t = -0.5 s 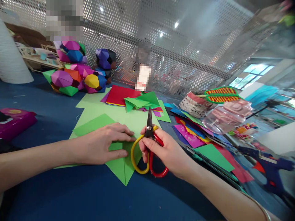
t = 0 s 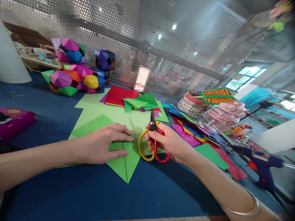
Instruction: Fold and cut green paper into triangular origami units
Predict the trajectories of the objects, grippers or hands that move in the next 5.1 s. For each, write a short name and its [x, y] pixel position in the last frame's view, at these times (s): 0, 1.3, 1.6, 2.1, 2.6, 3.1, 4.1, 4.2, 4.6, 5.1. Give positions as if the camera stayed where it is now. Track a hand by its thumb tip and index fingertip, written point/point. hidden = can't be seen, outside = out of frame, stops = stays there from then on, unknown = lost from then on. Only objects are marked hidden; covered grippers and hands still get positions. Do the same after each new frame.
scissors with red and yellow handles: [153, 138] [151, 143] [159, 131] [144, 153] [161, 130] [150, 143] [161, 128] [159, 131] [147, 149] [167, 119]
right hand: [147, 131]/[147, 129] [143, 135]/[144, 133] [152, 126]/[154, 123] [135, 144]/[137, 141] [154, 125]/[156, 122] [143, 137]/[143, 134] [155, 123]/[157, 120] [152, 128]/[154, 123] [139, 142]/[141, 138] [161, 118]/[160, 116]

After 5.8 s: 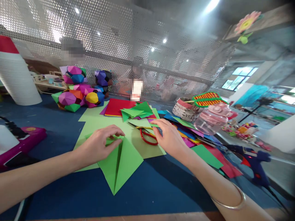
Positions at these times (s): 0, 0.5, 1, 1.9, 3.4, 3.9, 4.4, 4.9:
black and teal utility knife: hidden [187, 153] [197, 166] outside outside outside outside outside
green paper sheet: [118, 160] [119, 158] [118, 168] [116, 176] [118, 171] [118, 167] [118, 169] [117, 167]
left hand: [123, 139]/[125, 138] [127, 154]/[129, 142] [126, 164]/[133, 159] [125, 175]/[134, 171] [128, 201]/[149, 189] [128, 199]/[148, 188] stops
right hand: [154, 127]/[149, 123] [184, 150]/[184, 151] [194, 168]/[191, 158] outside/[164, 210] outside outside outside outside

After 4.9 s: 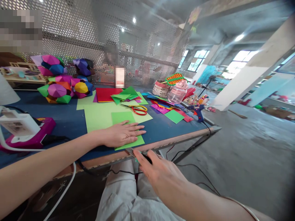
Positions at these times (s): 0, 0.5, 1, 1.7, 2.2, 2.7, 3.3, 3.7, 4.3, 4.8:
black and teal utility knife: [140, 156] [135, 159] [131, 168] [160, 113] [170, 119] stops
green paper sheet: [126, 129] [127, 130] [127, 130] [126, 131] [128, 135] [127, 130] [126, 133] [130, 129] stops
folded green paper triangle: hidden hidden hidden hidden [125, 125] [132, 96] [126, 98] stops
left hand: [138, 140]/[147, 134] [138, 140]/[148, 134] [138, 140]/[148, 133] [135, 131]/[123, 124] [119, 111]/[119, 111] [115, 110]/[119, 105] [126, 123]/[122, 108] [122, 120]/[115, 114] [116, 115]/[111, 113] [120, 117]/[119, 112]
right hand: [153, 172]/[136, 151] [150, 177]/[131, 154] [137, 186]/[124, 163] [163, 115]/[159, 107] [122, 128]/[130, 118] [133, 91]/[130, 90] [127, 108]/[126, 110] [131, 111]/[127, 111] [126, 127]/[127, 114] [128, 131]/[127, 112]

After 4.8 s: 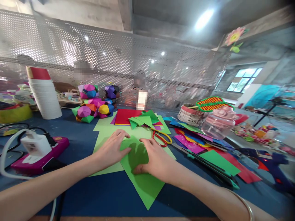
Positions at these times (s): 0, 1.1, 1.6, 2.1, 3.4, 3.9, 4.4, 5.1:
green paper sheet: [141, 167] [127, 151] [131, 156] [131, 151] [131, 151] [126, 156] [127, 154] [129, 153]
left hand: [129, 148]/[130, 140] [121, 159]/[132, 161] [133, 167]/[140, 175] [133, 164]/[129, 172] unknown
right hand: [135, 173]/[140, 142] [147, 164]/[142, 163] [150, 172]/[146, 173] [151, 162]/[148, 159] [149, 164]/[150, 163] [147, 174]/[151, 171] [150, 168]/[150, 171] [155, 155]/[152, 155]

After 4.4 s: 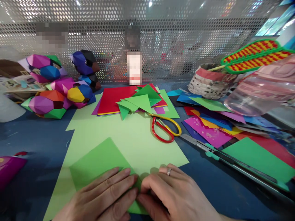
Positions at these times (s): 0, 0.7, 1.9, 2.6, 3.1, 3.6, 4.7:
green paper sheet: [108, 171] [108, 174] [111, 172] [113, 171] [114, 171] [114, 173] [113, 177]
left hand: [119, 198]/[137, 192] [120, 202]/[141, 194] [119, 203]/[139, 191] [118, 202]/[138, 189] [117, 200]/[133, 182] [122, 193]/[122, 177] [115, 195]/[113, 176]
right hand: [146, 189]/[146, 196] [154, 165]/[149, 167] [155, 217]/[154, 183] [154, 191]/[154, 183] [157, 183]/[158, 192] [147, 206]/[161, 203] outside/[162, 207]

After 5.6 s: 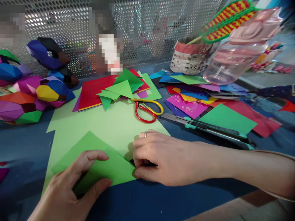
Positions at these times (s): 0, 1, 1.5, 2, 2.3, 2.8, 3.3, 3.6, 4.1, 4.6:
left hand: [107, 173]/[102, 157] [97, 174]/[109, 176] [112, 181]/[125, 164] [117, 184]/[130, 168] [116, 184]/[130, 167] [116, 185]/[129, 166] [100, 171]/[101, 158] [106, 175]/[121, 163] [105, 177]/[129, 167] [108, 180]/[128, 168]
right hand: [136, 176]/[148, 175] [136, 170]/[142, 174] [135, 169]/[143, 175] [133, 168]/[143, 172] [136, 166]/[148, 170] [139, 183]/[148, 173] [142, 181]/[145, 174] [140, 176]/[146, 174] [142, 169]/[148, 173] [141, 166]/[144, 172]

